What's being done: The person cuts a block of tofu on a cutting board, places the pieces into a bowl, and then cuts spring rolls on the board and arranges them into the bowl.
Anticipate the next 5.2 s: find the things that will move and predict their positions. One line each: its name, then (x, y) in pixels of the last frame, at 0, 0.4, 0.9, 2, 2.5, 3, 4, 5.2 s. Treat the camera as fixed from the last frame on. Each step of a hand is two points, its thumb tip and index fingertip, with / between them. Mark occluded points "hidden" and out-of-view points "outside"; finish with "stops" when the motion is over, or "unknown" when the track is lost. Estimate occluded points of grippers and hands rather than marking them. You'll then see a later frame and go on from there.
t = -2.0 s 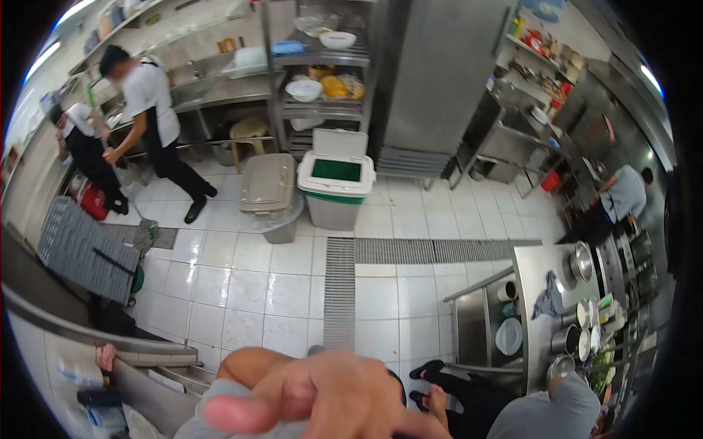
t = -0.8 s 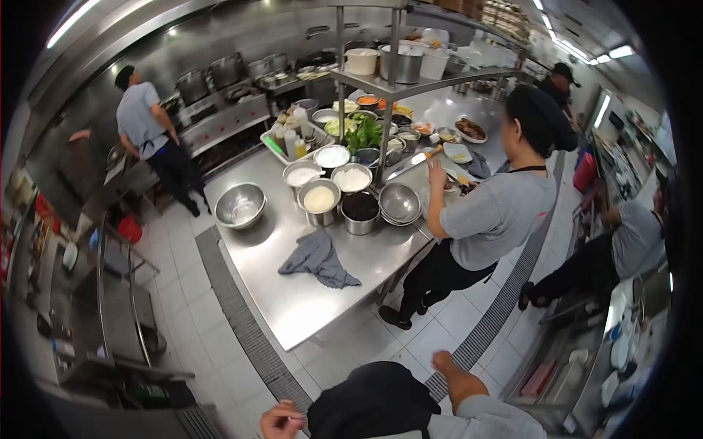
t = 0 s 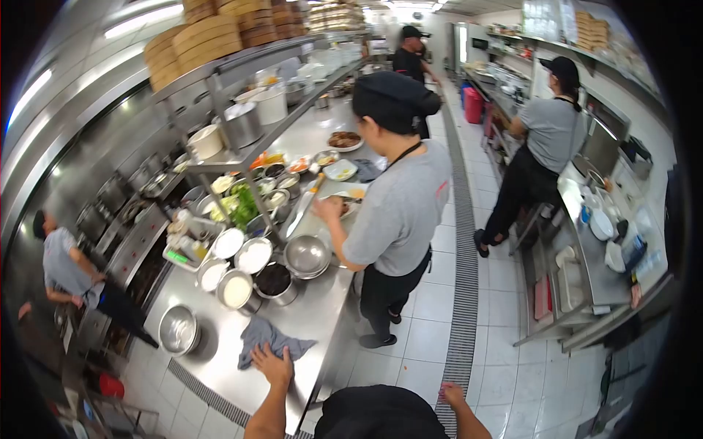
left hand: (287, 349)/(265, 343) (284, 349)/(264, 344) (290, 351)/(267, 346) (284, 357)/(270, 350) (283, 358)/(270, 352) (284, 359)/(270, 352) (285, 357)/(271, 350) (273, 354)/(258, 347)
right hand: (444, 388)/(440, 385) (444, 423)/(442, 423) outside (463, 429)/(460, 429) (460, 438)/outside (460, 432)/(457, 428) (449, 436)/outside (360, 375)/(355, 373)

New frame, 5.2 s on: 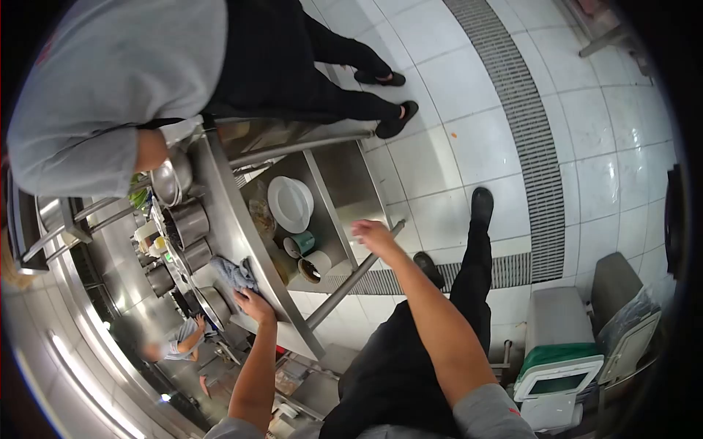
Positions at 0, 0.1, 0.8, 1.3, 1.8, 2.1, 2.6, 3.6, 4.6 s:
gray cleaning cloth: (235, 274) (234, 275) (233, 277) (237, 276) (229, 282) (224, 286) stops
right hand: (354, 230)/(350, 227) (329, 236)/(323, 232) (269, 242)/(262, 229) (365, 258)/(369, 257) (243, 239)/(242, 247) (257, 200)/(251, 190) (430, 297)/(436, 293) (416, 294)/(424, 288) (416, 294)/(421, 287)

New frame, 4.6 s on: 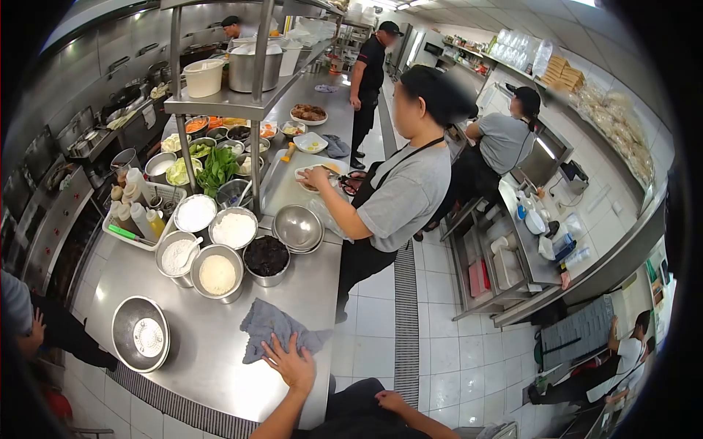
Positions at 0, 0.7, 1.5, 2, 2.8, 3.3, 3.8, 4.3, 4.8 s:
left hand: (304, 350)/(294, 337) (307, 349)/(294, 338) (306, 353)/(293, 340) (306, 351)/(293, 339) (308, 353)/(295, 336) (302, 354)/(297, 337) (312, 360)/(298, 339) (313, 361)/(301, 340) (317, 361)/(303, 340)
right hand: (377, 396)/(376, 396) (372, 402)/(373, 400) (375, 381)/(376, 379) (341, 263)/(337, 256) (306, 350)/(302, 346) (308, 359)/(302, 356) (305, 375)/(306, 359) stops

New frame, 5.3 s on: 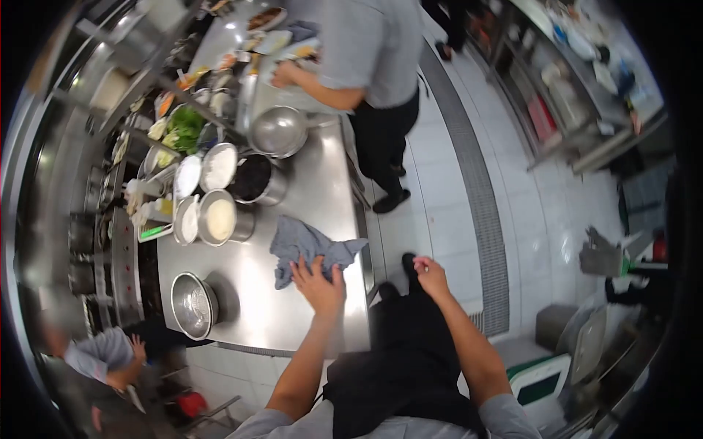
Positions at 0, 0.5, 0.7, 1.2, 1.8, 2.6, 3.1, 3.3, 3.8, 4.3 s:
gray cleaning cloth: (309, 248) (290, 273) (282, 274) (274, 278) (288, 271) (297, 270) (293, 270) (290, 273) (287, 271) (285, 269)
left hand: (335, 270)/(319, 260) (305, 297)/(283, 287) (301, 299)/(271, 289) (295, 304)/(262, 295) (300, 297)/(276, 288) (308, 295)/(293, 286) (313, 296)/(298, 289) stops
right hand: (416, 262)/(416, 259) (355, 248)/(344, 245) (342, 255)/(331, 251) (319, 249)/(312, 249) (380, 254)/(376, 253) (492, 219)/(490, 219) (465, 334)/(466, 332) (483, 312)/(480, 312) (470, 246)/(477, 245) (262, 50)/(268, 48)

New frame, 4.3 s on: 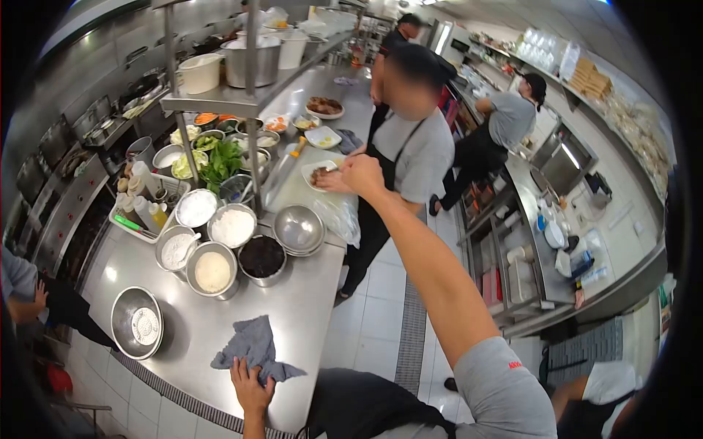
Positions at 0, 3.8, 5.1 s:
gray cleaning cloth: (255, 348) hidden (231, 355)

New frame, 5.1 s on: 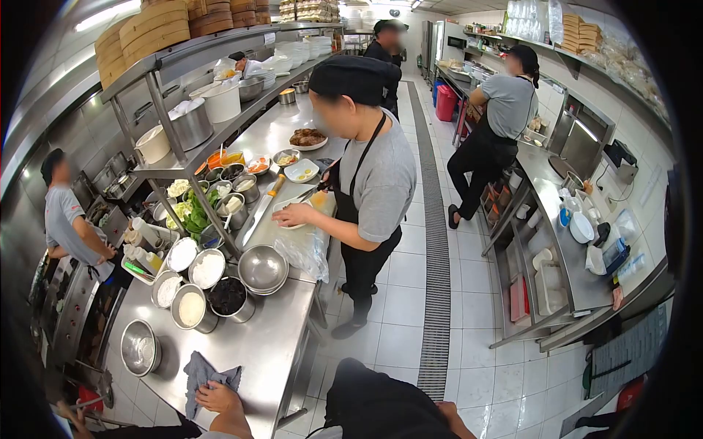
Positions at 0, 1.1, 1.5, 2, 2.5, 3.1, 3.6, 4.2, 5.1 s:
gray cleaning cloth: (209, 380) (209, 377) (210, 376) (209, 379) (209, 379) (206, 378) (205, 377) (201, 378) (195, 385)
right hand: (432, 405)/(431, 404) (432, 405)/(431, 405) (432, 408)/(430, 405) (431, 409)/(430, 407) (437, 405)/(435, 402) (368, 435)/(363, 435) outside/(310, 430) (237, 385)/(230, 389) (272, 348)/(268, 349)

